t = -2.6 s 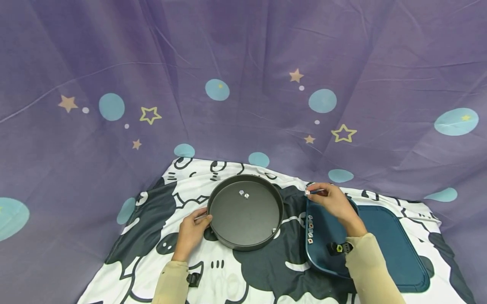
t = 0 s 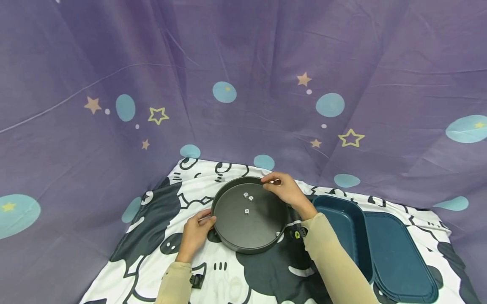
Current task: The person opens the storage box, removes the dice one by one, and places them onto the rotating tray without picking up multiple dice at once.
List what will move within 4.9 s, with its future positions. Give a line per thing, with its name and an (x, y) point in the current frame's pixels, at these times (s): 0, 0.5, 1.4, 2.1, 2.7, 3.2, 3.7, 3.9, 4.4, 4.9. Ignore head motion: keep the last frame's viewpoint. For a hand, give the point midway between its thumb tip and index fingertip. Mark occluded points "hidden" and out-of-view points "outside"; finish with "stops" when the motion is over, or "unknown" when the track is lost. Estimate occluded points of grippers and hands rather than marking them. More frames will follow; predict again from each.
small white die: (315, 221) (315, 221) (315, 221) (315, 221) (315, 221) (316, 219) (319, 214) (319, 210) (315, 201) (298, 192)
right hand: (257, 183) (293, 186) (313, 209) (310, 219) (310, 221) (310, 219) (313, 214) (313, 209) (308, 201) (291, 192)

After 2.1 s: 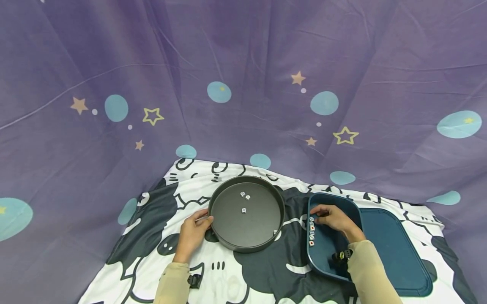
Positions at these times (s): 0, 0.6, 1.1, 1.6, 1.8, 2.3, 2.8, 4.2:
small white die: (311, 219) (311, 218) (312, 217) (315, 212) (315, 208) (311, 199) (294, 190) (248, 190)
right hand: (307, 217) (306, 219) (306, 217) (309, 211) (309, 207) (304, 199) (287, 191) (242, 190)

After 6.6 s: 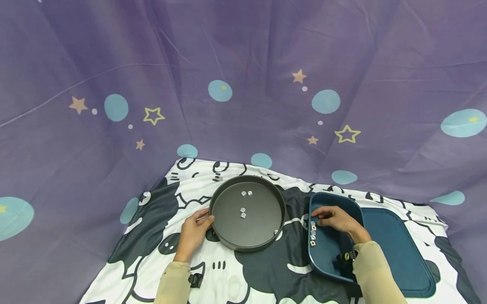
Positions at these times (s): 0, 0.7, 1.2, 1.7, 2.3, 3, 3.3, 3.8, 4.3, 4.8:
small white die: (313, 223) (313, 225) (313, 224) (314, 221) (317, 210) (297, 197) (282, 193) (262, 193) (256, 193) (254, 210)
right hand: (309, 219) (308, 225) (307, 225) (308, 222) (310, 210) (291, 197) (276, 194) (256, 194) (249, 195) (255, 191)

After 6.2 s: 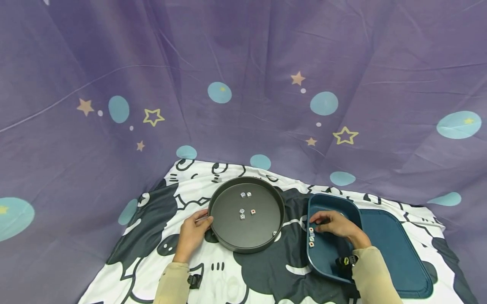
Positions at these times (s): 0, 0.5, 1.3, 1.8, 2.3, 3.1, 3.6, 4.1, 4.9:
small white die: (311, 230) (311, 229) (312, 228) (312, 222) (311, 214) (282, 195) (259, 193) (248, 193) (251, 202)
right hand: (307, 226) (307, 231) (306, 229) (307, 224) (305, 215) (275, 196) (253, 194) (242, 194) (274, 190)

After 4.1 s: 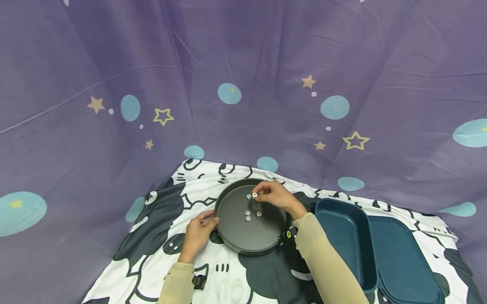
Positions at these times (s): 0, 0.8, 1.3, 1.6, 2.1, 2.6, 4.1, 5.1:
small white die: (255, 195) (262, 204) stops
small white die: (317, 239) (317, 239) (317, 239) (317, 239) (317, 239) (317, 239) (322, 230) (309, 211)
right hand: (249, 196) (282, 193) (311, 211) (314, 224) (313, 238) (313, 241) (316, 232) (302, 212)

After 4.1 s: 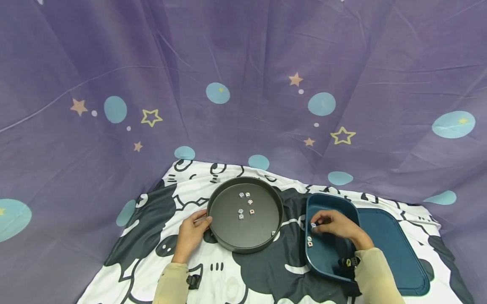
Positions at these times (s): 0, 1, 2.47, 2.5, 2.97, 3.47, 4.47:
small white die: (314, 225) (300, 206) (248, 191) (248, 191) (236, 208) stops
right hand: (307, 227) (294, 208) (241, 193) (241, 193) (244, 189) (277, 189) (307, 233)

